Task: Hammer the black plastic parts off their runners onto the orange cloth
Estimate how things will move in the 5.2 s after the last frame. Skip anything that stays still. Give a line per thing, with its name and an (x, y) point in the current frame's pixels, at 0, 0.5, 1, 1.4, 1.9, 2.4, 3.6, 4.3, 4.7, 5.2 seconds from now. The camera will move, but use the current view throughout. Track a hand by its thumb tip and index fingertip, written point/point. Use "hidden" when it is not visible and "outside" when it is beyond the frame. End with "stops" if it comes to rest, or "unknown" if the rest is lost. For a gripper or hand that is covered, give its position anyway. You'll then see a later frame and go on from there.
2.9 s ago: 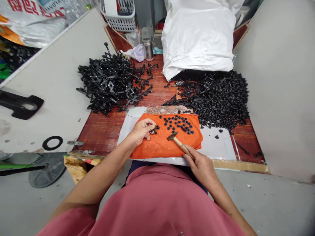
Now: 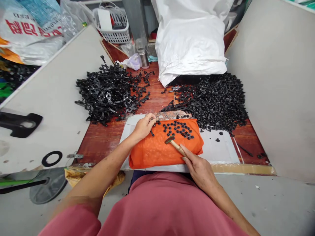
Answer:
small wooden-handled hammer: (178, 147) (178, 148) (173, 124) (169, 126) (172, 118) (170, 124) (185, 139) stops
left hand: (154, 120)/(155, 122) (155, 121)/(155, 122) (155, 121)/(157, 122) (154, 122)/(156, 122) (154, 121)/(155, 121) (151, 130)/(157, 127) (157, 123)/(159, 124) (158, 130)/(159, 131) stops
right hand: (185, 158)/(181, 145) (185, 158)/(181, 146) (183, 134)/(177, 121) (177, 135)/(173, 123) (178, 130)/(174, 118) (179, 132)/(174, 121) (195, 151)/(190, 139) (194, 151)/(189, 140) stops

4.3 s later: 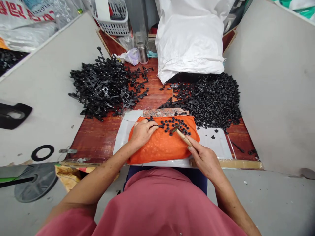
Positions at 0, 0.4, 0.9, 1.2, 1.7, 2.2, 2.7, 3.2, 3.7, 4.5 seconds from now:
small wooden-handled hammer: (183, 136) (183, 136) (182, 136) (180, 134) (174, 129) (177, 130) (189, 143) stops
black plastic runner: (155, 123) (155, 123) (154, 123) (155, 123) (155, 123) (156, 124) (131, 82) hidden hidden hidden
left hand: (156, 126)/(157, 127) (157, 126)/(158, 126) (156, 125)/(158, 126) (157, 126)/(157, 127) (156, 127)/(157, 127) (156, 128)/(159, 127) (131, 84)/(130, 81) (155, 111)/(155, 113) (169, 117)/(169, 117) (174, 93)/(170, 97)
right hand: (190, 147)/(186, 136) (190, 147)/(186, 136) (189, 146)/(185, 135) (189, 144)/(184, 132) (182, 140)/(178, 126) (185, 142)/(180, 128) (196, 154)/(192, 143) stops

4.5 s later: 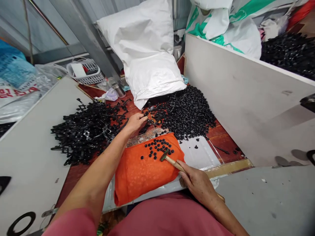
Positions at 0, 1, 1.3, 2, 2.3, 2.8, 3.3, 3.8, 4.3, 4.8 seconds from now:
small wooden-handled hammer: (174, 163) (175, 161) (175, 161) (175, 161) (175, 162) (175, 162) (150, 156) (150, 157) (161, 154) (166, 170)
black plastic runner: (145, 122) (129, 169) (131, 167) (138, 163) (138, 163) (139, 163) (139, 163) (139, 164) (133, 152) (142, 145)
left hand: (148, 118)/(146, 122) (126, 170)/(127, 174) (130, 164)/(128, 172) (138, 158)/(135, 167) (137, 157)/(136, 166) (137, 159)/(136, 166) (139, 159)/(137, 165) (137, 160)/(136, 165) (134, 157)/(136, 156) (138, 146)/(141, 148)
right hand: (182, 172)/(176, 161) (181, 170)/(178, 160) (182, 171)/(178, 160) (182, 171)/(178, 160) (181, 171)/(178, 160) (181, 171)/(178, 160) (160, 166)/(153, 153) (161, 166)/(155, 154) (170, 166)/(163, 153) (175, 179)/(166, 166)

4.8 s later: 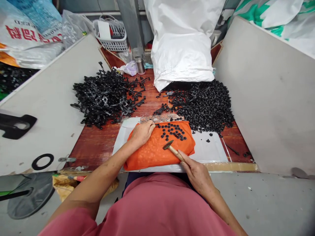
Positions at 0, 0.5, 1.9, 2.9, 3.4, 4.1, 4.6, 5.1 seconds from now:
small wooden-handled hammer: (176, 153) (176, 152) (168, 126) (184, 137) (182, 135) (172, 128) (172, 126) (177, 152)
black plastic runner: (156, 125) (155, 125) (150, 131) (157, 124) (158, 124) (157, 123) (157, 123) (130, 94)
left hand: (153, 125)/(154, 127) (155, 127)/(153, 128) (151, 137)/(150, 136) (160, 120)/(155, 124) (160, 122)/(156, 125) (160, 121)/(157, 124) (160, 121)/(157, 124) (128, 92)/(124, 90)
right hand: (183, 162)/(177, 150) (184, 160)/(178, 148) (174, 132)/(170, 122) (189, 146)/(186, 135) (188, 143)/(184, 131) (180, 135)/(176, 124) (178, 136)/(175, 125) (186, 160)/(179, 147)

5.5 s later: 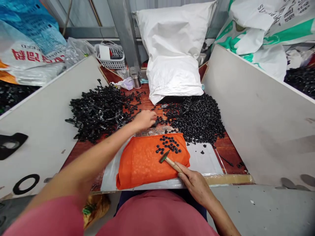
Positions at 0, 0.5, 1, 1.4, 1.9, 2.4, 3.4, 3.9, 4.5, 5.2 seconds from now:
small wooden-handled hammer: (173, 165) (172, 165) (172, 164) (176, 162) (175, 164) (175, 165) (175, 165) (174, 165) (174, 165) (173, 153)
black plastic runner: (158, 121) (158, 114) (147, 141) (146, 158) (148, 163) (143, 153) (152, 153) (153, 153) stops
left hand: (153, 120)/(155, 116) (160, 115)/(158, 116) (149, 145)/(151, 144) (148, 165)/(153, 155) (151, 161)/(146, 163) (142, 155)/(144, 154) (152, 149)/(148, 157) (152, 149)/(150, 157) stops
right hand: (180, 173)/(173, 161) (180, 174)/(173, 162) (180, 174)/(174, 162) (182, 172)/(177, 161) (181, 174)/(176, 162) (181, 174)/(177, 163) (180, 175)/(176, 163) (180, 175)/(176, 162) (180, 175)/(176, 162) (180, 166)/(176, 151)

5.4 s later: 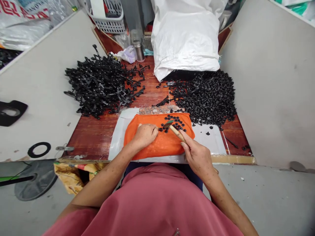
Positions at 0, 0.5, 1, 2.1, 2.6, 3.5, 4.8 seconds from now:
small wooden-handled hammer: (176, 132) (176, 131) (179, 134) (170, 134) (176, 130) (189, 140) (182, 148)
black plastic runner: (158, 130) (159, 130) (158, 129) (158, 131) (161, 140) (152, 130) (156, 125)
left hand: (156, 128)/(155, 135) (156, 128)/(155, 135) (156, 128)/(155, 135) (155, 129)/(154, 136) (167, 143)/(162, 131) (157, 124)/(155, 130) (158, 128)/(157, 129)
right hand: (184, 143)/(181, 130) (183, 143)/(180, 130) (186, 145)/(183, 133) (178, 144)/(175, 131) (169, 139)/(169, 138) (185, 151)/(182, 146) (186, 159)/(182, 150)

